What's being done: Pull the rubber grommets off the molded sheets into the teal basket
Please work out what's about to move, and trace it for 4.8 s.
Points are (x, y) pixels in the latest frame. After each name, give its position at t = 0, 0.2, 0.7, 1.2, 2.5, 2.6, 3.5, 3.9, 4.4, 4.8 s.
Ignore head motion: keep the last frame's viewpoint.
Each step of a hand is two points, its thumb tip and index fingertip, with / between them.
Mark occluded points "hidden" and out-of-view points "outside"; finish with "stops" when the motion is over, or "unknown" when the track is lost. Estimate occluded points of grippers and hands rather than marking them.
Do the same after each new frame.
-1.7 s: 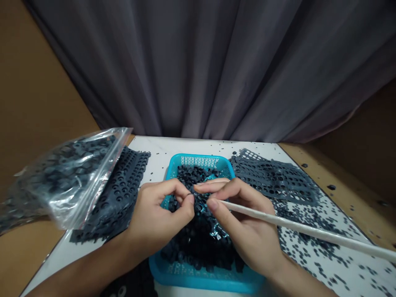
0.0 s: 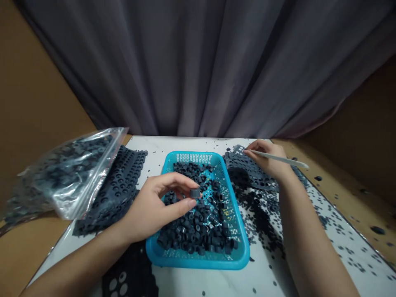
white flat stick: (278, 158) (262, 167) (271, 179) (250, 218) hidden hidden (245, 264) stops
teal plastic basket: (198, 208) (198, 208) (198, 208) (198, 208) (198, 208) (198, 208) (198, 205) (181, 171) (185, 165) (183, 167)
black rubber grommet: (196, 194) (200, 196) (202, 286) hidden (181, 269) (186, 262) (239, 199) (237, 195) (204, 223) (203, 225)
left hand: (196, 200)/(197, 189) (201, 204)/(201, 191) (202, 295)/(204, 281) (140, 243)/(143, 234) (163, 270)/(184, 275) (170, 269)/(188, 271) (169, 251)/(172, 250) (169, 198)/(169, 199) (167, 190)/(170, 179) (169, 236)/(165, 228)
right hand: (244, 151)/(247, 152) (240, 157)/(242, 158) (245, 172)/(244, 172) (245, 203)/(239, 200) (177, 289)/(175, 281) (180, 282)/(185, 274) (237, 198)/(241, 194) (239, 200)/(239, 197) (206, 228)/(201, 216) (208, 231)/(203, 223)

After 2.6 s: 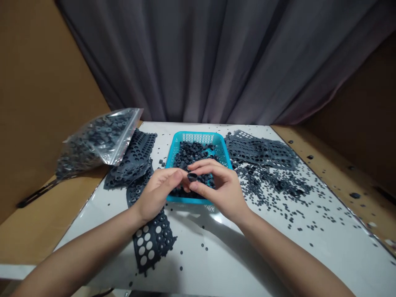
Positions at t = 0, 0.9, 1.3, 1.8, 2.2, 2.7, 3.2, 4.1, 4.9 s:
teal plastic basket: (198, 162) (200, 167) (186, 143) (190, 139) stops
black rubber grommet: (192, 177) (233, 160) (233, 163) (205, 185) stops
black rubber grommet: hidden hidden hidden hidden hidden (178, 168) (184, 175) (193, 176) (202, 163)
left hand: (183, 171)/(193, 187) (178, 193)/(180, 194) (177, 162)/(177, 164) (175, 157)/(178, 149) (177, 190)/(174, 185) (177, 169)/(180, 169) (183, 177)/(186, 173) (191, 178)/(190, 184) (187, 186)/(190, 186)
right hand: (188, 185)/(192, 179) (232, 159)/(235, 156) (234, 164)/(235, 165) (207, 188)/(203, 181) (208, 189)/(204, 184) (208, 189)/(204, 182) (195, 182)/(195, 178) (191, 182)/(190, 174) (200, 166)/(202, 164)

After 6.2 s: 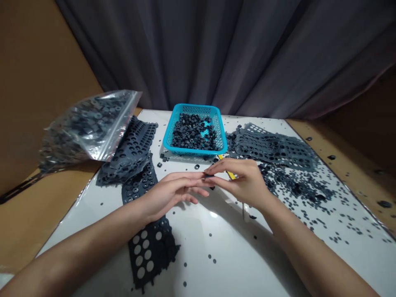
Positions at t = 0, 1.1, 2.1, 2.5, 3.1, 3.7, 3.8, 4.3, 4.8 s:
black rubber grommet: (207, 175) (229, 166) (234, 160) (234, 163) (228, 159) hidden hidden hidden hidden
black rubber grommet: hidden hidden hidden hidden hidden hidden (167, 158) (194, 161) (207, 163)
left hand: (199, 179)/(209, 176) (188, 152)/(189, 146) (200, 165)/(201, 166) (200, 167)/(200, 161) (198, 166)/(200, 162) (187, 164)/(188, 159) (172, 164)/(171, 160) (194, 162)/(191, 164) (192, 153)/(189, 161)
right hand: (208, 173)/(208, 172) (233, 168)/(230, 169) (235, 162)/(234, 159) (234, 166)/(234, 163) (231, 163)/(231, 159) (215, 158)/(213, 156) (217, 158)/(214, 155) (207, 166)/(207, 157) (207, 169)/(205, 163)

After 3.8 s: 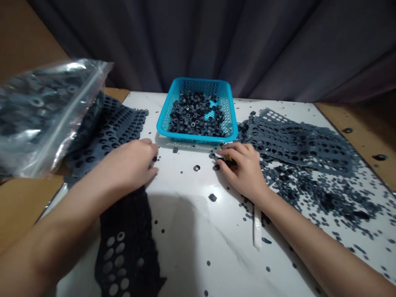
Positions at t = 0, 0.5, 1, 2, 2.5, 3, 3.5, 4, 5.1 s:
black rubber grommet: (155, 158) (187, 170) (205, 178) (207, 174) (206, 178) (210, 175) (220, 179) (222, 178) (211, 174)
black rubber grommet: hidden hidden hidden (184, 157) (201, 169) (193, 164) (194, 168) stops
left hand: (162, 167)/(161, 161) (188, 172)/(184, 173) (184, 158)/(182, 167) (185, 155)/(182, 158) (206, 176)/(200, 170) (198, 166)/(188, 160) (201, 173)/(196, 164) (202, 174)/(201, 167) (200, 176)/(196, 163)
right hand: (220, 159)/(217, 155) (206, 178)/(206, 166) (205, 188)/(203, 178) (207, 182)/(207, 176) (205, 185)/(207, 180) (210, 184)/(213, 178) (215, 192)/(225, 176) (215, 193)/(221, 175) (215, 175)/(215, 167)

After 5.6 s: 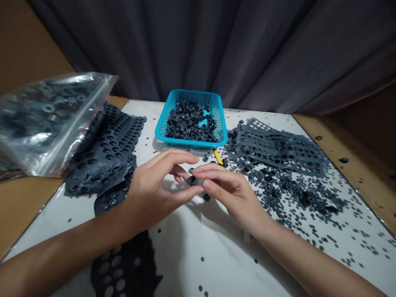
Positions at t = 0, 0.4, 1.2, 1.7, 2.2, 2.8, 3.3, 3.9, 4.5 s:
white flat stick: (246, 236) (246, 236) (246, 236) (246, 236) (246, 236) (253, 212) (275, 247) outside (292, 261)
long black molded rubber sheet: (123, 252) (123, 252) (123, 252) (123, 252) (123, 252) (123, 252) (123, 252) (123, 252) (102, 277)
black rubber grommet: (207, 197) (207, 197) (207, 197) (208, 182) (217, 167) hidden hidden hidden hidden
left hand: (200, 184)/(198, 164) (201, 187)/(193, 166) (188, 181)/(192, 179) (182, 180)/(182, 174) (169, 155)/(170, 152) (188, 169)/(189, 168) (195, 191)/(197, 159) (189, 172)/(189, 166) (104, 201)/(96, 199)
right hand: (202, 182)/(194, 177) (201, 185)/(200, 183) (209, 198)/(203, 197) (210, 189)/(210, 183) (217, 169)/(216, 166) (253, 185)/(242, 190) (245, 203)/(244, 208) (253, 229)/(239, 203) (243, 212)/(235, 200)

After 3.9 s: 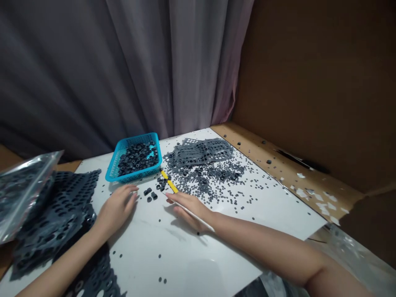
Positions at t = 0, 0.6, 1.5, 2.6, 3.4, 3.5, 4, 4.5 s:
white flat stick: (192, 214) (188, 210) (167, 200) (176, 201) stops
long black molded rubber sheet: (92, 268) (85, 279) (107, 246) (59, 183) (84, 188) (82, 191) (83, 189) (74, 188)
left hand: (136, 196)/(138, 192) (61, 256)/(52, 262) (99, 225)/(101, 204) (60, 152)/(61, 156) (97, 166)/(103, 166) (98, 166)/(104, 173) (78, 153)/(84, 168) (80, 159)/(89, 171)
right hand: (174, 209)/(164, 198) (174, 203)/(171, 199) (143, 198)/(147, 196) (71, 169)/(96, 163) (90, 169)/(106, 172) (88, 171)/(107, 174) (73, 161)/(97, 166) (79, 175)/(100, 172)

